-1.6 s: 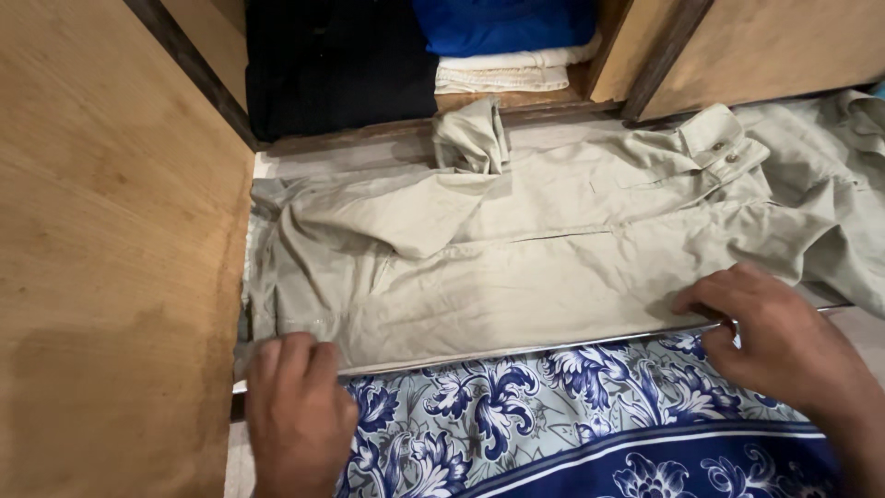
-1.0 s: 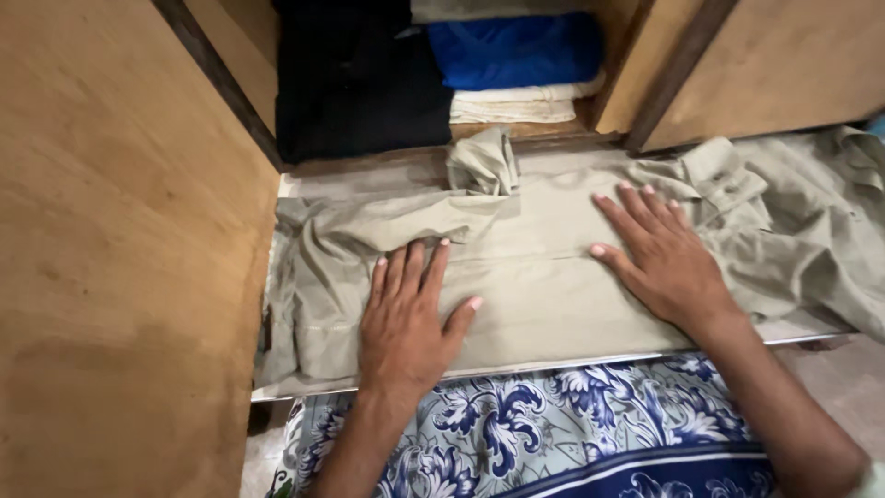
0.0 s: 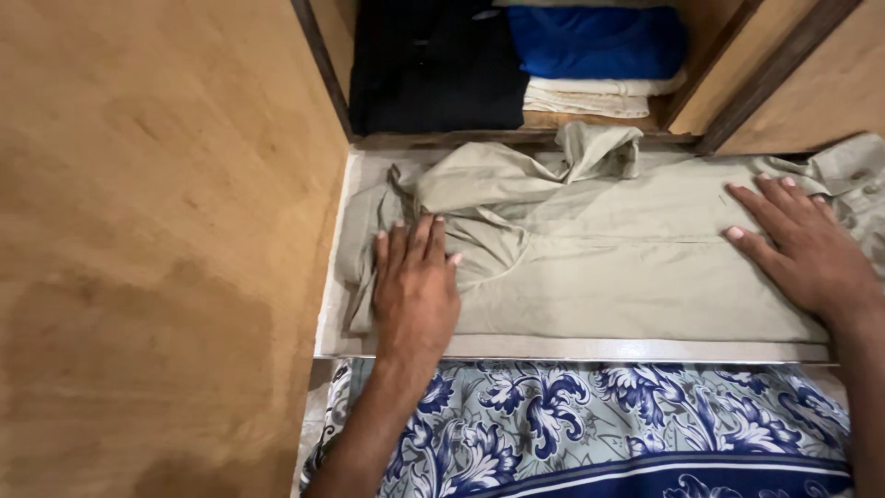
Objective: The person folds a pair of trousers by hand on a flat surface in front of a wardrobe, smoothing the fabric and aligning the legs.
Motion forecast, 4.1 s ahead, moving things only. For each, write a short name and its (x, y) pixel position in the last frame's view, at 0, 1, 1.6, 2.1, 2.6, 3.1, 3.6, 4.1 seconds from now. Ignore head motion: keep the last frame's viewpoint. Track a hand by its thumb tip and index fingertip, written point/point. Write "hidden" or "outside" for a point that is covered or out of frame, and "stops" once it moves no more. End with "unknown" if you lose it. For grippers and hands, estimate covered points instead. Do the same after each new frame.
long khaki garment with buttoned cuffs: (650, 246) (628, 261) (620, 246) (620, 246) (583, 264) (612, 252) (624, 245) (619, 246)
left hand: (454, 259)/(435, 222) (390, 273)/(369, 249) (420, 304)/(432, 277) (461, 304)/(408, 251) (456, 307)/(406, 253) (456, 302)/(407, 255) (441, 293)/(416, 259) (441, 290)/(410, 249)
right hand: (732, 237)/(736, 186) (594, 261)/(589, 210) (592, 259)/(585, 210) (584, 228)/(579, 199) (526, 164)/(515, 159) (588, 237)/(578, 213) (577, 192)/(620, 138) (742, 160)/(722, 143)

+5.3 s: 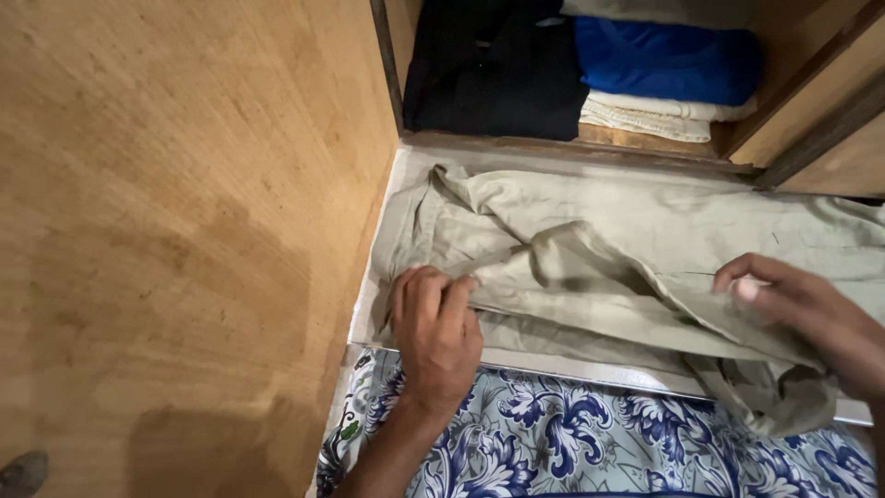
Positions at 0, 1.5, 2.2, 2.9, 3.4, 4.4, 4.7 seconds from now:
left hand: (460, 295)/(469, 279) (448, 303)/(457, 286) (472, 303)/(474, 281) (480, 318)/(487, 295) (485, 316)/(480, 290) (474, 318)/(496, 290) (477, 320)/(485, 304)
right hand: (736, 294)/(727, 295) (592, 226)/(583, 199) (711, 386)/(715, 347) (750, 234)/(791, 214) (834, 323)/(813, 278) (852, 277)/(879, 272) (803, 305)/(817, 324)

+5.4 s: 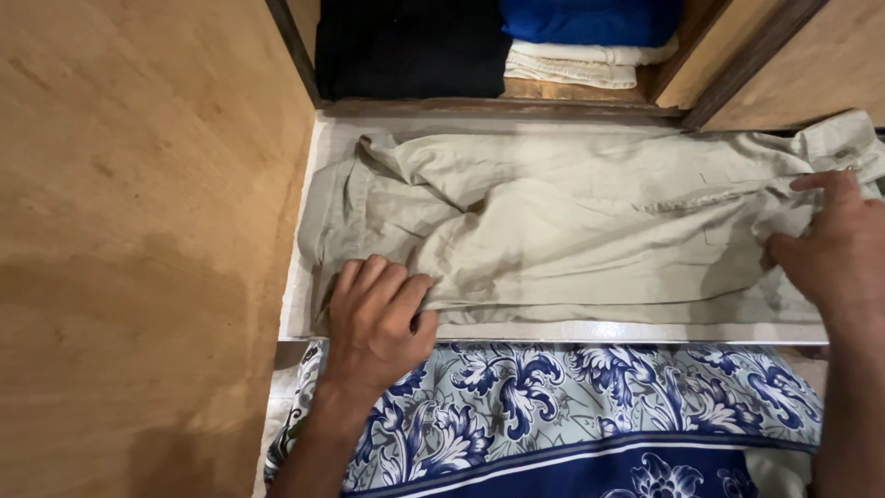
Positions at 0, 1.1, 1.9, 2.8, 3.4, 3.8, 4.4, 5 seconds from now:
left hand: (422, 300)/(426, 279) (444, 240)/(441, 223) (442, 217)/(437, 217) (406, 268)/(365, 214) (486, 186)/(461, 137) (451, 182)/(418, 139) (520, 223)/(504, 168) (517, 231)/(502, 175)
right hand: (765, 241)/(812, 195) (649, 221)/(648, 190) (509, 155)/(522, 153) (441, 255)/(452, 180) (460, 265)/(475, 186) (471, 242)/(494, 167) (501, 237)/(512, 175) (745, 199)/(755, 172)

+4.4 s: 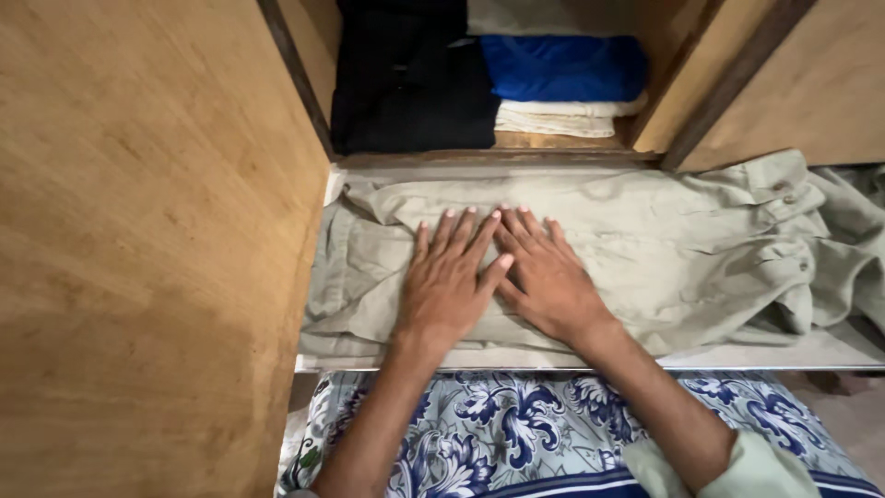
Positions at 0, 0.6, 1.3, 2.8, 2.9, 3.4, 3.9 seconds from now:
long khaki garment with buttoned cuffs: (615, 256) (615, 256) (628, 262) (635, 257) (635, 257) (640, 267) (622, 274)
left hand: (509, 259)/(493, 210) (506, 266)/(490, 217) (508, 269)/(493, 221) (520, 274)/(496, 219) (519, 276)/(495, 218) (491, 283)/(476, 224) (444, 286)/(437, 231)
right hand: (493, 272)/(500, 216) (711, 230)/(719, 206) (784, 263)/(811, 289) (600, 279)/(597, 214) (570, 288)/(572, 224) (555, 310)/(561, 242) (606, 277)/(638, 217)

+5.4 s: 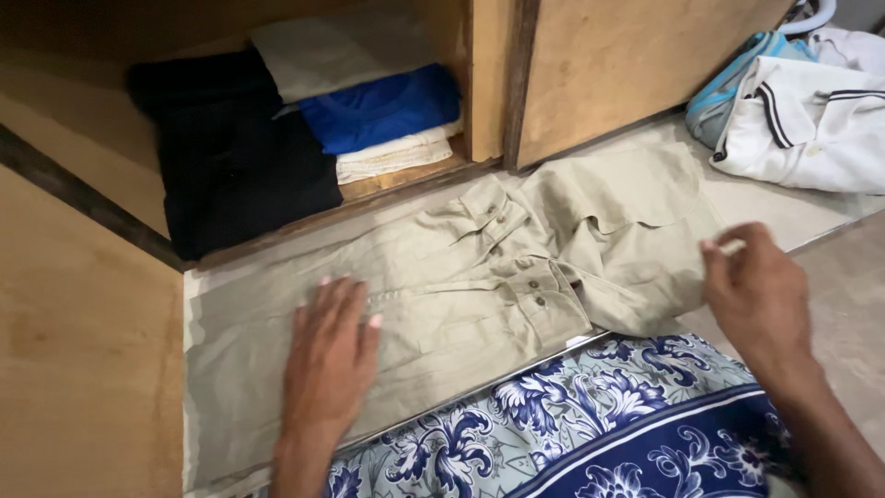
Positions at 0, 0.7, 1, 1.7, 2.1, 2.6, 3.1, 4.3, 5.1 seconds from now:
long khaki garment with buttoned cuffs: (449, 297) (442, 297) (441, 296) (440, 297) (440, 293) (434, 296) (434, 289) (434, 289) (410, 294)
left hand: (377, 318)/(358, 283) (378, 318)/(353, 268) (361, 323)/(337, 273) (360, 326)/(331, 280) (358, 327)/(330, 283) (356, 329)/(328, 284) (356, 330)/(327, 284) (416, 299)/(389, 249) (380, 322)/(358, 271)
right hand: (708, 247)/(724, 246) (754, 264)/(746, 274) (741, 239)/(767, 267) (684, 271)/(670, 250) (688, 204)/(672, 194) (647, 213)/(632, 197) (580, 203)/(572, 172) (517, 254)/(512, 214) (624, 220)/(630, 204)

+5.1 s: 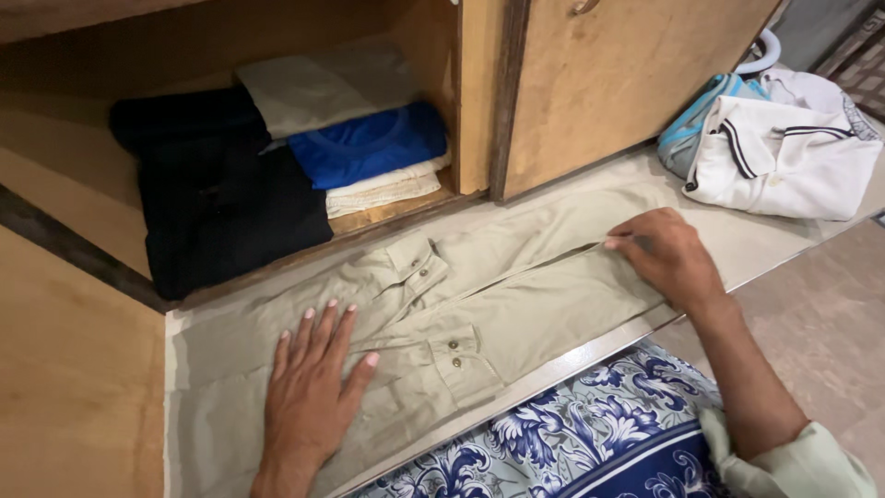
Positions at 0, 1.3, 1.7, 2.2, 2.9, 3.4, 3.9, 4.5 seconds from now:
left hand: (372, 359)/(348, 307) (374, 360)/(351, 304) (372, 359)/(350, 303) (373, 360)/(351, 303) (371, 358)/(347, 302) (370, 359)/(345, 304) (368, 359)/(346, 301) (490, 268)/(479, 236)
right hand: (607, 250)/(612, 234) (652, 227)/(656, 221) (652, 232)/(656, 221) (623, 237)/(635, 223) (560, 244)/(563, 205) (588, 220)/(591, 185) (557, 224)/(558, 193) (566, 226)/(579, 204)

